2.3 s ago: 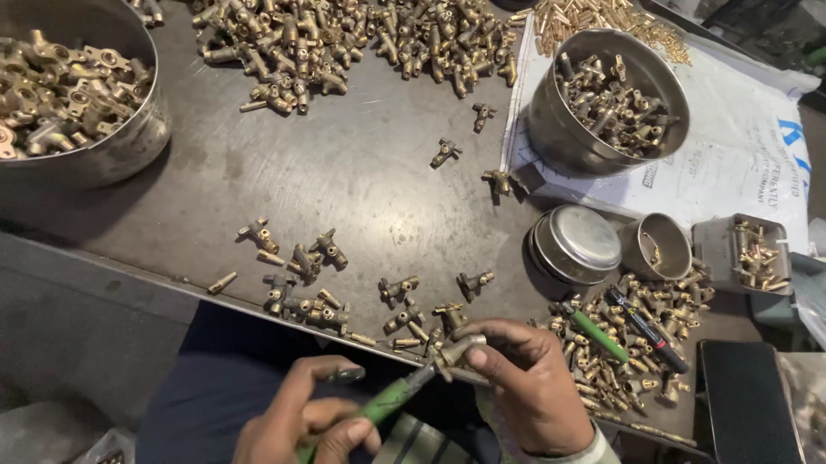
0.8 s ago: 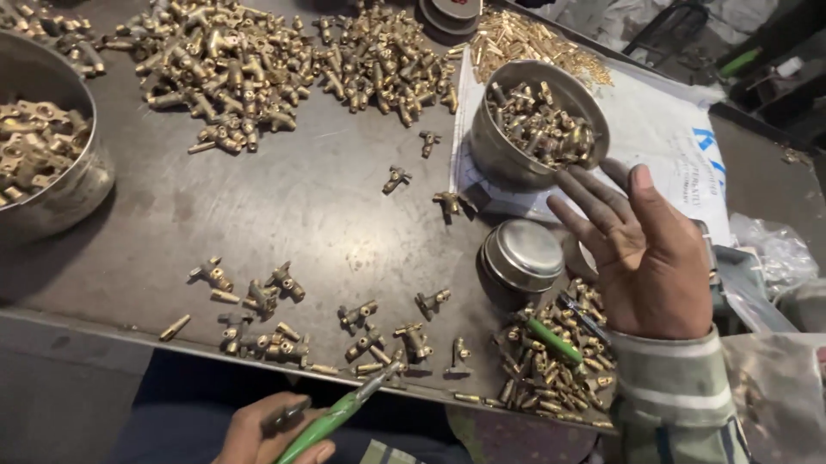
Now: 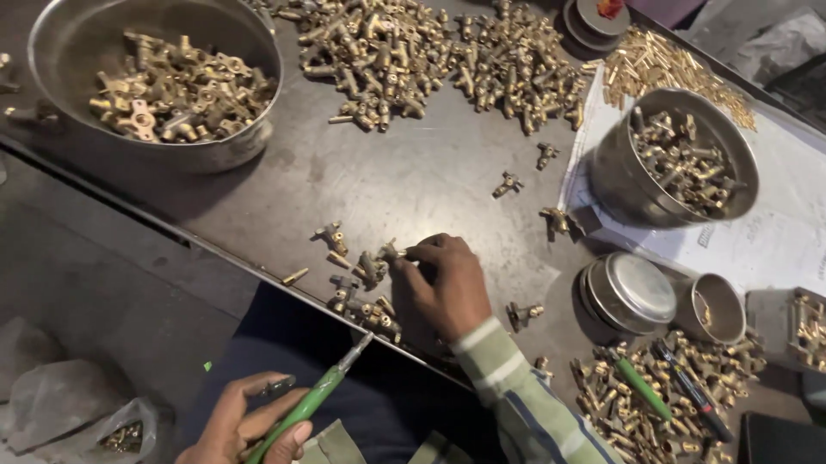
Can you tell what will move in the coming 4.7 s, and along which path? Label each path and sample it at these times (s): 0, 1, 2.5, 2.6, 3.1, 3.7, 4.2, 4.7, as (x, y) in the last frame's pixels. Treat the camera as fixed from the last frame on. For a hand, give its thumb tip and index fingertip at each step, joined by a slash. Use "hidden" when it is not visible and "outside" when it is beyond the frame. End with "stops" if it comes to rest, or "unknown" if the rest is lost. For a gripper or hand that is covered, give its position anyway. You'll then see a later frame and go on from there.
green-handled hand tool: (307, 406) (402, 404) (397, 420) (398, 418) (362, 417) (357, 390) (387, 407) (397, 424)
brass valve body: (394, 254) (478, 375) (550, 378) (546, 391) (536, 392) hidden hidden (516, 354)
tapered brass valve plug: hidden hidden (478, 386) (478, 387) (436, 372) (413, 310) stops
tapered brass valve plug: (460, 356) (460, 356) (460, 356) (460, 356) (460, 356) (458, 347) (473, 353) (474, 369)
left hand: (304, 413)/(277, 379) (381, 432)/(394, 375) (396, 430)/(378, 386) (391, 431)/(379, 389) (366, 427)/(346, 376) (354, 406)/(340, 356) (383, 415)/(366, 372) (382, 422)/(370, 385)
right hand: (396, 266)/(407, 256) (499, 371)/(483, 354) (588, 364)/(556, 360) (578, 373)/(546, 368) (564, 375)/(538, 367) (472, 361)/(469, 343) (489, 371)/(479, 344) (510, 372)/(505, 339)

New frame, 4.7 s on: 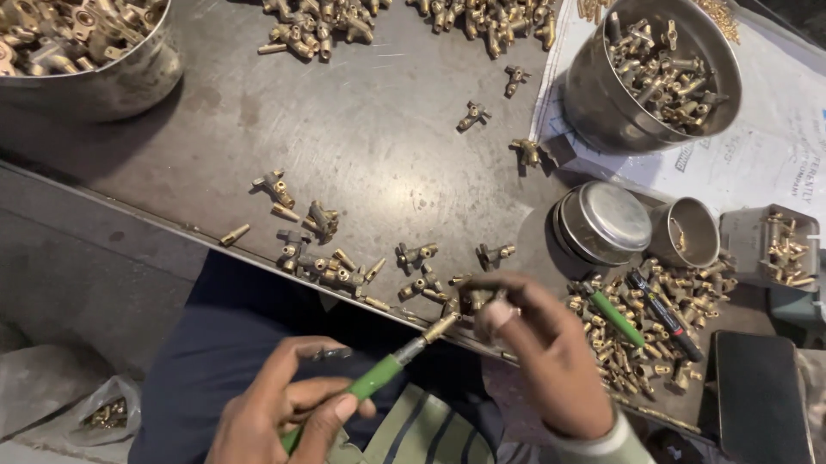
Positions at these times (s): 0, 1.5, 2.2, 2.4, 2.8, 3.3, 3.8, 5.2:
green-handled hand tool: (361, 389) (355, 412) (363, 417) (358, 429) (352, 441) (333, 407) (389, 413) (499, 432)
brass valve body: (484, 307) (442, 370) (437, 395) (440, 401) (437, 406) (423, 366) (458, 359) hidden
tapered brass valve plug: (440, 326) hidden hidden hidden hidden hidden hidden (454, 345)
left hand: (344, 389)/(330, 352) (355, 421)/(341, 385) (354, 423)/(348, 394) (355, 434)/(343, 399) (351, 446)/(339, 409) (329, 410)/(305, 380) (374, 418)/(387, 375) (405, 408)/(419, 334)
right hand: (477, 326)/(472, 292) (466, 367)/(446, 348) (463, 392)/(445, 375) (466, 394)/(447, 378) (462, 402)/(442, 385) (507, 351)/(475, 333) (470, 354)/(455, 328) (493, 396)/(479, 359)

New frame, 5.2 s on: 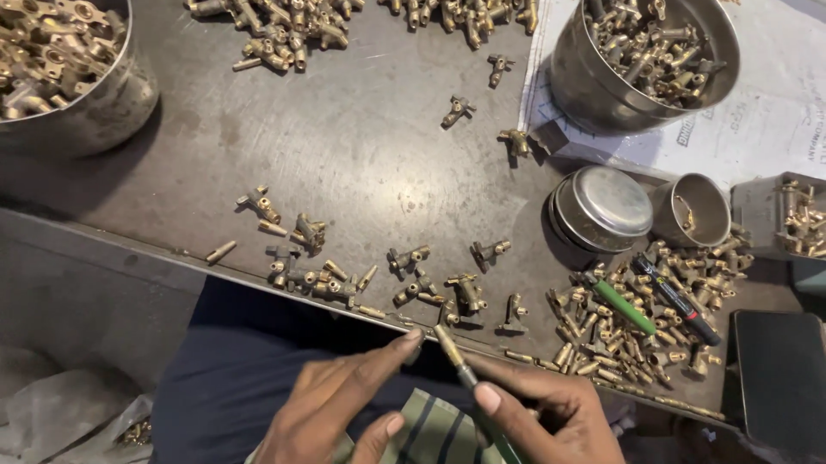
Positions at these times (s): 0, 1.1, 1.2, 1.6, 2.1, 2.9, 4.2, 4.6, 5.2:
green-handled hand tool: (497, 432) (490, 428) (483, 415) (359, 375) (374, 380) (410, 387) (398, 406) (400, 390) (511, 413)
brass valve body: hidden hidden hidden (478, 323) (475, 325) (482, 324) (495, 332) (499, 359) hidden
tapered brass valve plug: (448, 345) (444, 339) (455, 317) (451, 302) hidden hidden (473, 347) (469, 300) (455, 321)
left hand: (393, 414)/(402, 339) (408, 407)/(432, 355) (411, 418)/(394, 319) (344, 372)/(324, 338) (350, 384)/(342, 346) (380, 409)/(367, 358) (378, 400)/(379, 358) (378, 390)/(373, 325) (396, 414)/(405, 331)
right hand: (489, 396)/(474, 358) (480, 392)/(465, 358) (478, 377)/(460, 342) (496, 316)/(467, 296) (507, 341)/(476, 293) (500, 324)/(483, 309) (518, 341)/(503, 317) (530, 349)/(487, 331) (508, 380)/(492, 345)

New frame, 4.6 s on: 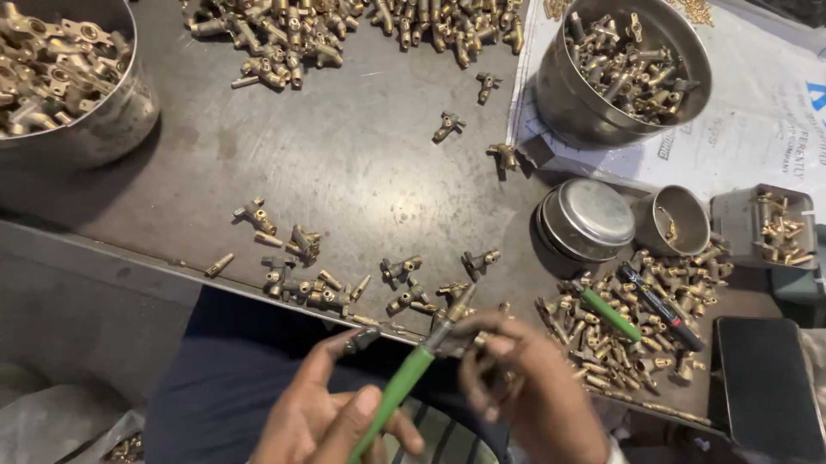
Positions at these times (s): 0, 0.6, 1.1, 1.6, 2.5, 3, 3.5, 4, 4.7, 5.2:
green-handled hand tool: (394, 393) (501, 414) (501, 419) (463, 396) (380, 373) (396, 382) (393, 395) (388, 379) (396, 407) (380, 404)
brass valve body: (488, 358) hidden hidden hidden (485, 311) (481, 329) (520, 302) (463, 339) (491, 352) (476, 351)
tapered brass valve plug: (460, 304) (447, 325) (445, 332) (463, 278) hidden hidden (481, 325) hidden hidden hidden
left hand: (373, 393)/(366, 331) (390, 414)/(399, 332) (383, 397)/(418, 326) (428, 425)/(394, 323) (363, 378)/(343, 346) (387, 394)/(371, 357) (381, 397)/(372, 351) (372, 390)/(351, 356) (381, 415)/(365, 368) (370, 405)/(354, 361)
right hand: (517, 348)/(476, 332) (498, 381)/(483, 348) (498, 381)/(474, 356) (478, 349)/(462, 323) (526, 292)/(495, 263) (502, 322)/(489, 307) (549, 306)/(530, 313) (490, 327)/(474, 325) (514, 353)/(503, 337) (496, 355)/(487, 301)

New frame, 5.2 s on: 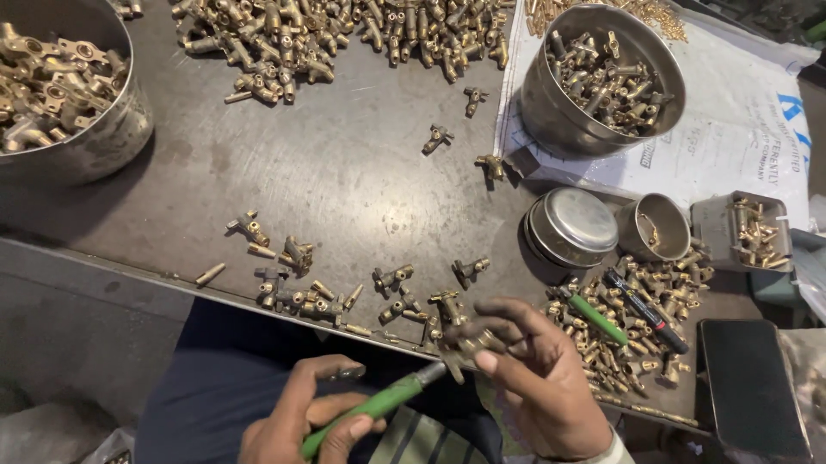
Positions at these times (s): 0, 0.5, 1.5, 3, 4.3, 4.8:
green-handled hand tool: (374, 407) (368, 402) (294, 398) (344, 399) (351, 401) (317, 409)
brass valve body: (392, 278) (392, 278) (392, 278) (405, 338) (445, 331) (392, 350)
left hand: (365, 408)/(348, 365) (361, 402)/(330, 351) (278, 401)/(250, 374) (330, 400)/(318, 362) (338, 434)/(324, 395) (314, 413)/(295, 384)
right hand: (487, 357)/(478, 305) (474, 353)/(464, 332) (422, 292)/(420, 281) (419, 334)/(410, 299) (469, 300)/(444, 313) (451, 322)/(422, 310)

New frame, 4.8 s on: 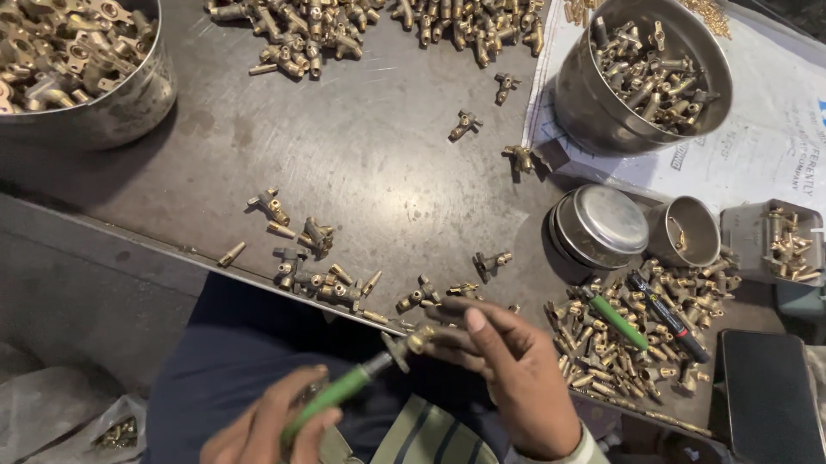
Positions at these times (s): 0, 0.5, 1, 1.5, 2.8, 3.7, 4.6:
green-handled hand tool: (330, 397) (355, 398) (365, 401) (431, 416) (490, 435) (369, 379) (393, 393)
brass valve body: (412, 344) (439, 360) (442, 360) hidden hidden (481, 345) (500, 345)
tapered brass valve plug: hidden hidden hidden (475, 333) (453, 366) (462, 304) hidden
left hand: (327, 401)/(309, 370) (351, 399)/(337, 365) (359, 416)/(346, 379) (411, 422)/(409, 352) (385, 387)/(448, 345) (357, 384)/(334, 344) (364, 394)/(356, 352)
right hand: (474, 320)/(443, 305) (459, 369)/(449, 339) (446, 379)/(446, 338) (455, 391)/(436, 373) (485, 411)/(470, 382) (496, 329)/(461, 315) (510, 356)/(501, 319)

